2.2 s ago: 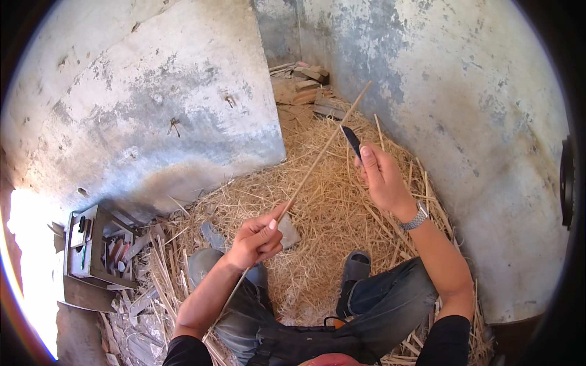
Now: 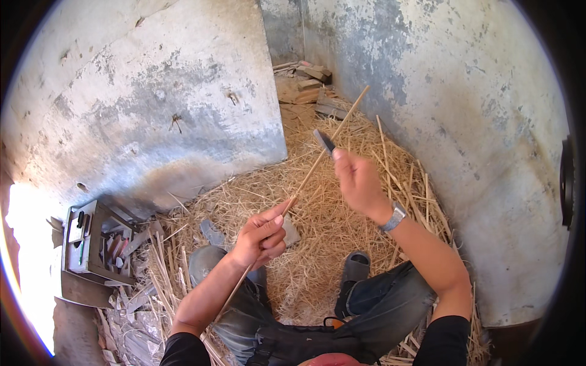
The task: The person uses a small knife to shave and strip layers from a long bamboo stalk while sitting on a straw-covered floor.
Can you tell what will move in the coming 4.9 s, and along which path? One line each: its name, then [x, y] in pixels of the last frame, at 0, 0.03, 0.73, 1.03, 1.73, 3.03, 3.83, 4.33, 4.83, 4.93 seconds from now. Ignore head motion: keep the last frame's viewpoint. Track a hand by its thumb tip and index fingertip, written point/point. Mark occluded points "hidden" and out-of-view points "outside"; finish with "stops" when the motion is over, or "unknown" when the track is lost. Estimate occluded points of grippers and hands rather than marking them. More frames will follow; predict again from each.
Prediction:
thin shaved bamboo strip: [295, 197] [295, 197] [293, 199] [286, 194] [293, 208] [317, 193] [313, 192] [303, 194] [298, 184] [297, 185]
small knife with pink handle: [331, 148] [337, 141] [333, 139] [314, 177] [321, 168] [377, 121] [349, 139] [328, 152] [361, 128] [372, 129]
left hand: [279, 218]/[291, 199] [279, 218]/[293, 200] [280, 220]/[293, 201] [279, 219]/[290, 198] [293, 226]/[290, 197] [288, 234]/[302, 211] [288, 233]/[301, 211] [283, 229]/[299, 210] [267, 220]/[288, 208] [269, 220]/[289, 208]
right hand: [336, 156]/[340, 174] [343, 150]/[346, 167] [339, 147]/[345, 168] [324, 179]/[333, 194] [308, 182]/[314, 189] [382, 126]/[380, 143] [352, 149]/[353, 162] [333, 161]/[337, 180] [362, 136]/[358, 158] [365, 136]/[362, 154]

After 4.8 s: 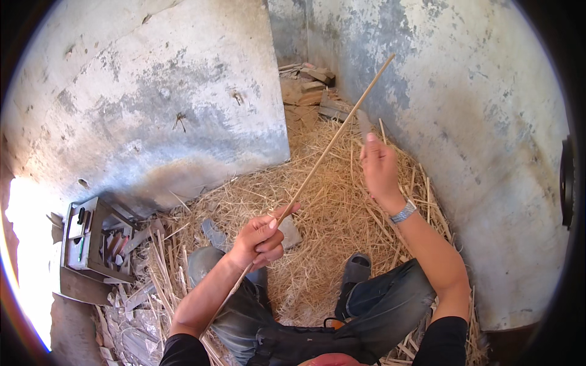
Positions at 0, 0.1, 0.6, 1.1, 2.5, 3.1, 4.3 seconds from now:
thin shaved bamboo strip: [304, 185] [303, 185] [322, 189] [331, 191] [313, 184] [310, 194] [305, 205]
small knife with pink handle: [367, 131] [377, 132] [366, 151] [381, 144] [311, 202] [346, 146] [345, 147]
left hand: [274, 220]/[294, 208] [276, 219]/[294, 208] [292, 216]/[312, 218] [277, 207]/[293, 210] [294, 229]/[298, 203] [288, 238]/[298, 214] [295, 235]/[301, 209]
right hand: [367, 139]/[363, 161] [370, 139]/[367, 156] [353, 161]/[343, 156] [369, 151]/[369, 152] [322, 199]/[329, 206] [350, 155]/[350, 164] [348, 159]/[353, 175]

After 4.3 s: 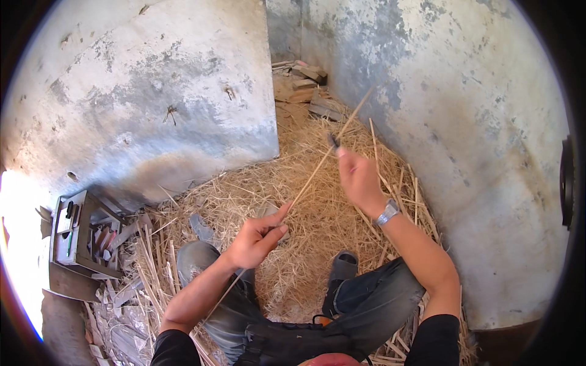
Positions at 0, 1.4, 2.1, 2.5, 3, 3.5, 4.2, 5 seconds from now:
thin shaved bamboo strip: [295, 201] [327, 182] [337, 182] [323, 166] [350, 165] [316, 195] [341, 175] [282, 192]
small knife with pink handle: [336, 145] [366, 148] [381, 130] [297, 196] [384, 144] [407, 132] [384, 146] [356, 189]
left hand: [284, 231]/[290, 205] [285, 230]/[303, 231] [291, 240]/[305, 220] [288, 224]/[300, 204] [275, 250]/[293, 236] [194, 310]/[199, 298] [228, 299]/[239, 285] [255, 261]/[264, 240]
right hand: [339, 156]/[342, 173] [342, 158]/[340, 163] [384, 138]/[375, 148] [308, 202]/[314, 210] [357, 148]/[354, 156] [388, 126]/[376, 138] [359, 158]/[354, 165] [371, 205]/[358, 214]

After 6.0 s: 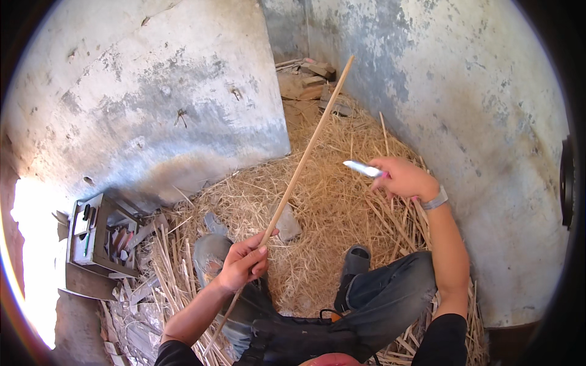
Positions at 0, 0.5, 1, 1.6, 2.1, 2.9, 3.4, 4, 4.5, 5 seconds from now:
thin shaved bamboo strip: [287, 196] [291, 200] [289, 208] [308, 208] [297, 192] [292, 184] [290, 184] [300, 196] [321, 174] [304, 164]
small knife with pink handle: [368, 170] [355, 167] [341, 163] [324, 155] hidden hidden [323, 132] [274, 204] [361, 131] [354, 133]
left hand: [264, 247]/[276, 232] [270, 245]/[282, 230] [269, 244]/[283, 229] [285, 253]/[295, 231] [275, 245]/[286, 224] [259, 251]/[278, 232] [257, 247]/[277, 232] [279, 230]/[296, 217] [310, 196]/[322, 178] [291, 183]/[307, 171]
right hand: [375, 196]/[362, 183] [395, 155]/[390, 138] [356, 168]/[343, 152] [348, 161]/[335, 140] [316, 182]/[300, 166] [326, 162]/[316, 145] [336, 154]/[331, 128] [297, 216]/[282, 196] [348, 144]/[352, 146] [339, 148]/[344, 148]

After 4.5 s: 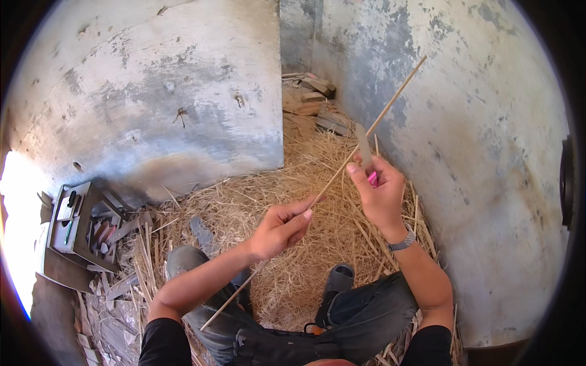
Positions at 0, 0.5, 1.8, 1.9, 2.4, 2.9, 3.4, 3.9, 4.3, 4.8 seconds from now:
thin shaved bamboo strip: [322, 193] [306, 181] [323, 173] [318, 162] [315, 156] [313, 152] [321, 154] [317, 164] [319, 157] [305, 161]
small knife with pink handle: [366, 156] [359, 156] [357, 148] [333, 151] [318, 150] [312, 154] [322, 154] [311, 167] [328, 140] [282, 180]
left hand: [311, 214]/[322, 197] [292, 199]/[307, 188] [283, 229]/[295, 214] [284, 220]/[294, 204] [292, 205]/[297, 184] [291, 205]/[292, 182] [298, 216]/[306, 193] [294, 217]/[306, 195] [292, 213]/[305, 195] [283, 206]/[294, 188]
right hand: [353, 166]/[355, 168] [343, 169]/[347, 170] [338, 153]/[338, 144] [319, 165]/[320, 154] [325, 162]/[319, 171] [316, 168]/[313, 164] [318, 169]/[315, 163] [323, 172]/[329, 185] [329, 152]/[335, 168] [293, 187]/[305, 196]

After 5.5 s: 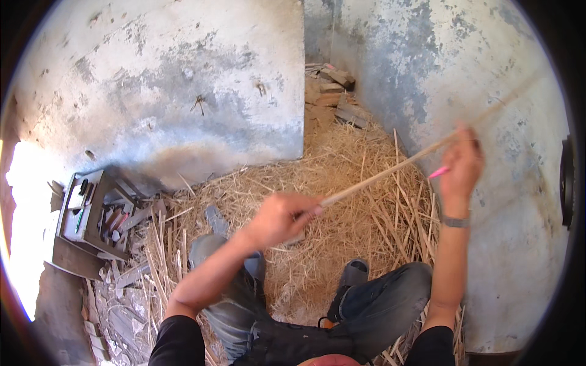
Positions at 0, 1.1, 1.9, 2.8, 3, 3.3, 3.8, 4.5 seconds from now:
small knife with pink handle: [446, 167] hidden hidden hidden [424, 258] [411, 259] stops
wider flat bamboo strip: hidden hidden hidden hidden [178, 252] [220, 209] [220, 203] [205, 276]
left hand: [312, 211]/[322, 196] [200, 304]/[191, 300] [204, 308]/[181, 304] [188, 304]/[186, 307] [187, 307]/[189, 312] [201, 288]/[203, 292] [203, 278]/[195, 276] [193, 318]/[178, 314]
right hand: [463, 129]/[459, 123] [438, 263]/[434, 263] [428, 278]/[426, 277] [423, 292]/[422, 291] [421, 292]/[421, 292] [422, 289]/[421, 290] stops

